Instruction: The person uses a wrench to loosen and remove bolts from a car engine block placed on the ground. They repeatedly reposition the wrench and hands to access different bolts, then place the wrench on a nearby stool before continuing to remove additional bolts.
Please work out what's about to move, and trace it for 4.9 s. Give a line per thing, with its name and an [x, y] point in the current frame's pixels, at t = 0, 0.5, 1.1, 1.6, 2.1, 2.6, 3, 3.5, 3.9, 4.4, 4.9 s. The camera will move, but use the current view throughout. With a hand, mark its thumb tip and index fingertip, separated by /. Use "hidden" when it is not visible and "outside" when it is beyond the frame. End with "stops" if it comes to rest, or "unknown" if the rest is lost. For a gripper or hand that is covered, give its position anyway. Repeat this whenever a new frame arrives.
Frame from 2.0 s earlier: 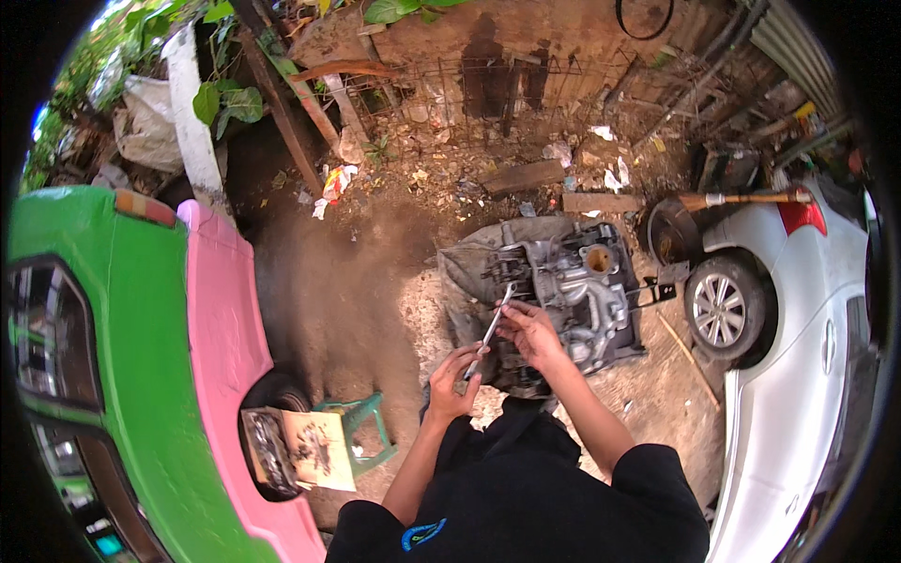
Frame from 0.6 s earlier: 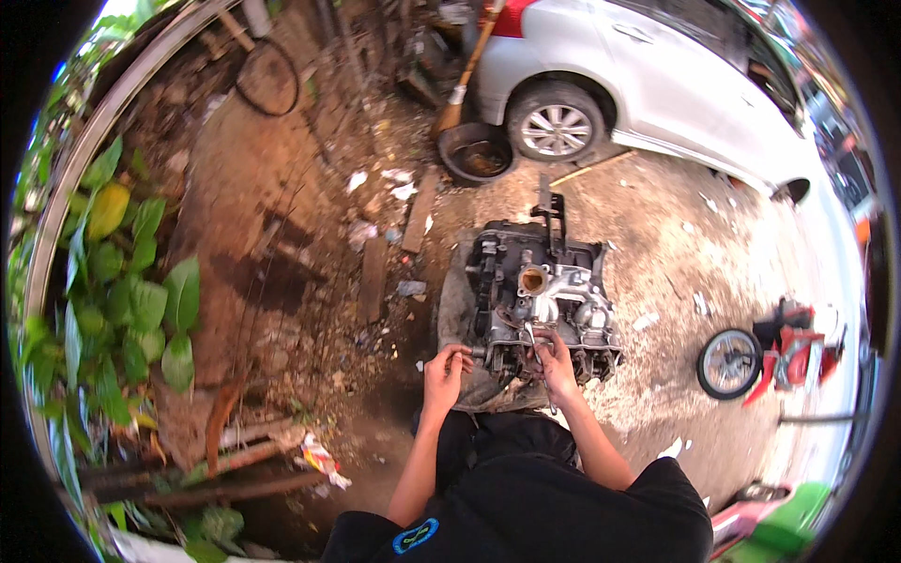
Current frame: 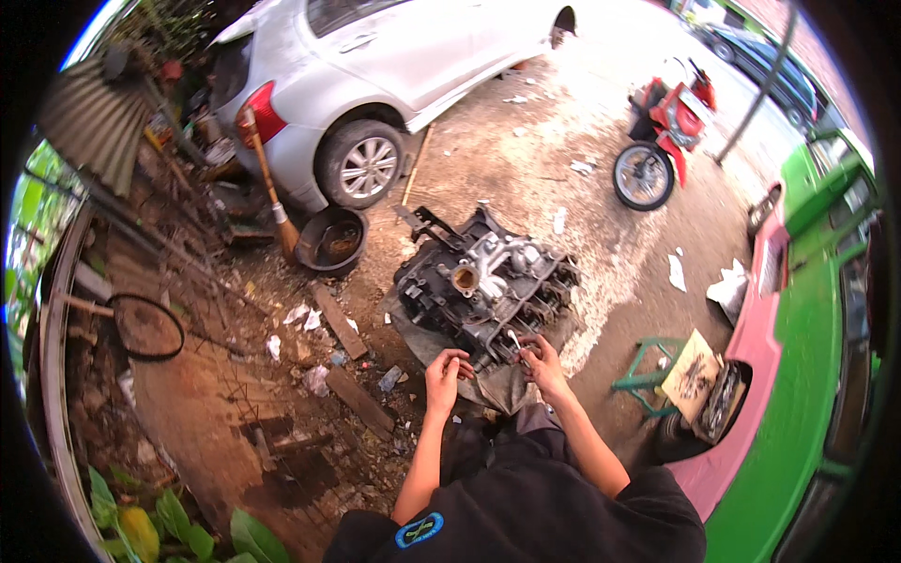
silver combination wrench: [527, 360] [538, 349] [513, 346] [501, 345] [492, 334] [533, 307] [554, 321] [488, 350] [485, 346] [536, 308] [520, 349]
left hand: [458, 356]/[467, 355] [471, 333]/[462, 324] [472, 327]/[479, 323] [472, 330]/[480, 325] [471, 331]/[475, 323] [477, 337]/[475, 325] [476, 335]/[475, 326] stops
right hand: [521, 351]/[520, 341] [536, 347]/[534, 334] [503, 334]/[505, 323] [494, 334]/[498, 328] [483, 329]/[490, 331] [515, 321]/[512, 312] [532, 318]/[534, 311] [491, 339]/[496, 338] [482, 335]/[493, 333] [515, 322]/[513, 310] [507, 335]/[509, 328]

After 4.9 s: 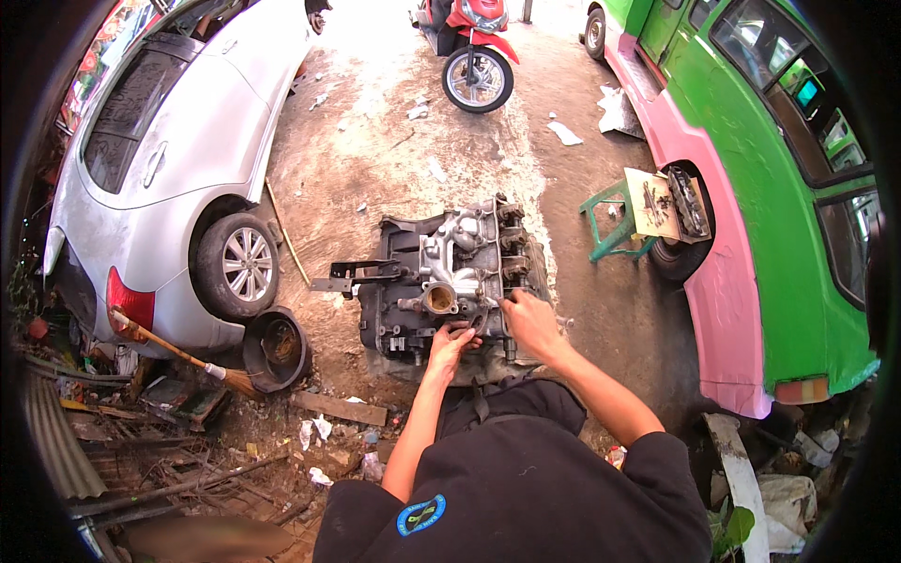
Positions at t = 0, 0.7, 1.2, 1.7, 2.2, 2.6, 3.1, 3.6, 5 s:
silver combination wrench: [529, 311] [498, 335] [532, 276] [502, 341] [503, 332] [499, 335] [500, 333] [504, 270] [483, 342]
right hand: [509, 311]/[504, 303] [491, 330]/[493, 323] [513, 291]/[505, 283] [491, 331]/[492, 321] [488, 318]/[493, 317] [486, 320]/[490, 319] [487, 318]/[492, 318] [492, 288]/[499, 282] [481, 322]/[486, 317]

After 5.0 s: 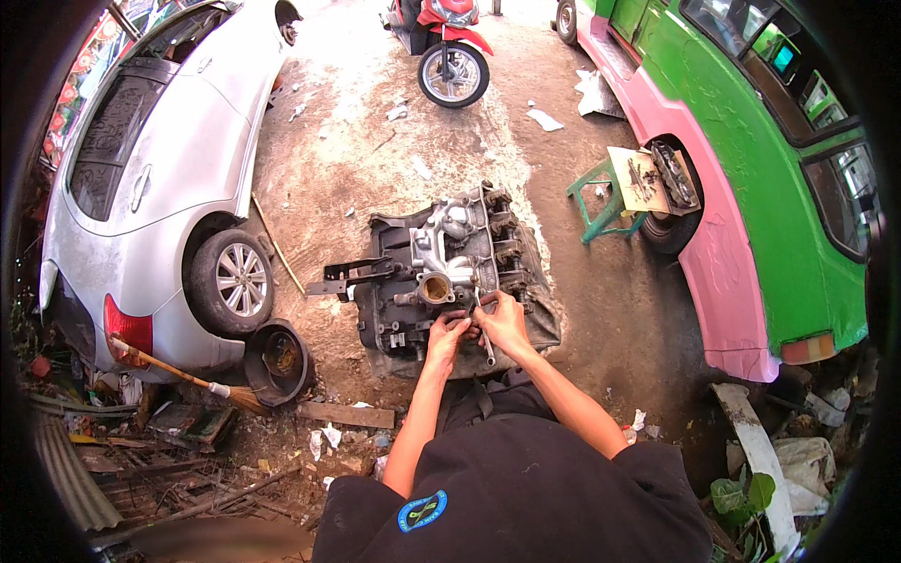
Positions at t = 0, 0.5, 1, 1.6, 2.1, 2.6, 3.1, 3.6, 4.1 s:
silver combination wrench: [483, 329] [493, 320] [515, 296] [491, 248] [522, 301] [505, 317] [503, 282] [513, 255] [505, 312]
right hand: [479, 310]/[483, 304] [482, 306]/[489, 301] [497, 284]/[491, 287] [482, 258]/[483, 259] [496, 294]/[500, 297] [486, 301]/[496, 304] [490, 280]/[498, 283] [495, 259]/[497, 263] [485, 308]/[497, 306]

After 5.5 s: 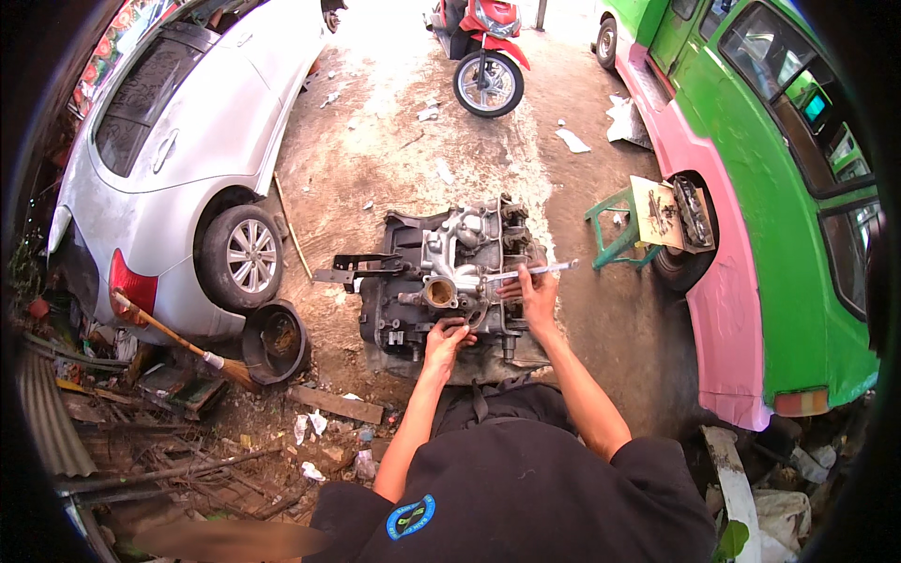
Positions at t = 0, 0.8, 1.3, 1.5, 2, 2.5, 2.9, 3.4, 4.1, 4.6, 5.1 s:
silver combination wrench: [531, 272] [516, 316] [514, 314] [515, 316] [511, 272] [529, 294] [514, 324] [517, 308] [531, 282] [518, 322] [517, 320]
right hand: [521, 265]/[518, 272] [506, 311]/[501, 304] [504, 307]/[500, 303] [502, 310]/[499, 305] [508, 267]/[510, 272] [520, 288]/[519, 291] [503, 315]/[507, 320] [509, 300]/[511, 303] [531, 274]/[526, 280] [523, 319]/[512, 313] [512, 315]/[505, 309]

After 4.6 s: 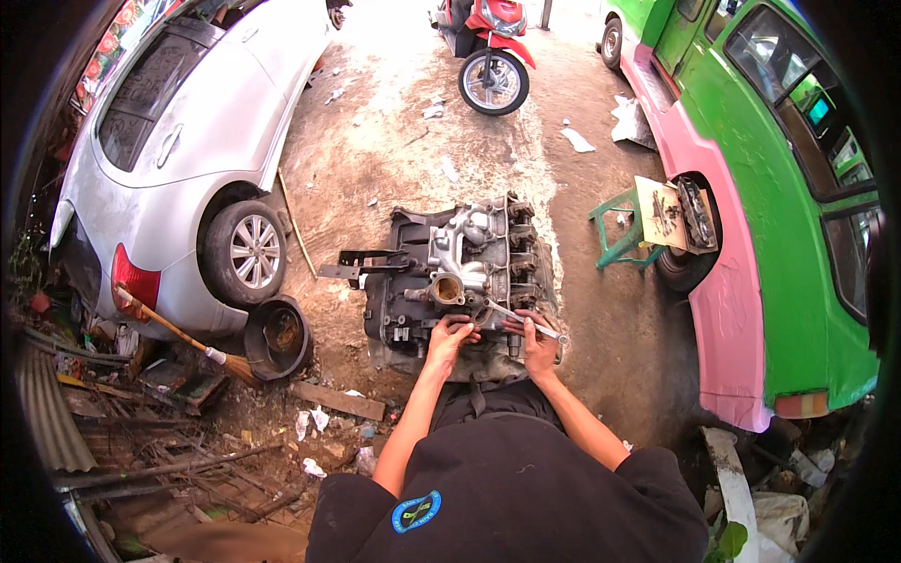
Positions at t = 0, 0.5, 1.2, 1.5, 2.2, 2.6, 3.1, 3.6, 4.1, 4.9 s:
silver combination wrench: [524, 320] [522, 317] [526, 301] [506, 256] [522, 321] [512, 323] [527, 298] [503, 254] [530, 315] [517, 320]
right hand: [528, 317]/[518, 311] [517, 313]/[511, 306] [523, 295]/[516, 295] [509, 240]/[507, 246] [528, 316]/[519, 319] [516, 322]/[512, 321] [530, 287]/[525, 291] [518, 231]/[512, 244] [544, 313]/[537, 315] [531, 319]/[525, 320]

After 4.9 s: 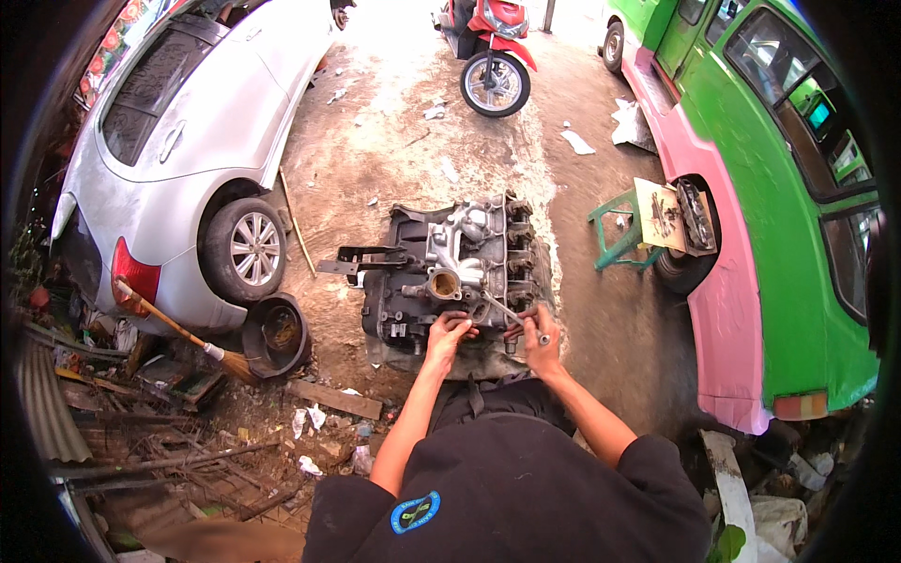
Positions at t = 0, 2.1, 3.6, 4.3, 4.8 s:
silver combination wrench: [514, 317] [519, 293] [513, 318] [509, 265] [533, 250]
left hand: [469, 319]/[465, 314] [453, 326]/[457, 324] [458, 322]/[460, 320] [446, 322]/[450, 319] [477, 312]/[476, 297]
right hand: [528, 316]/[522, 317] [542, 276]/[528, 287] [526, 324]/[517, 331] [519, 239]/[518, 253] [553, 223]/[550, 237]

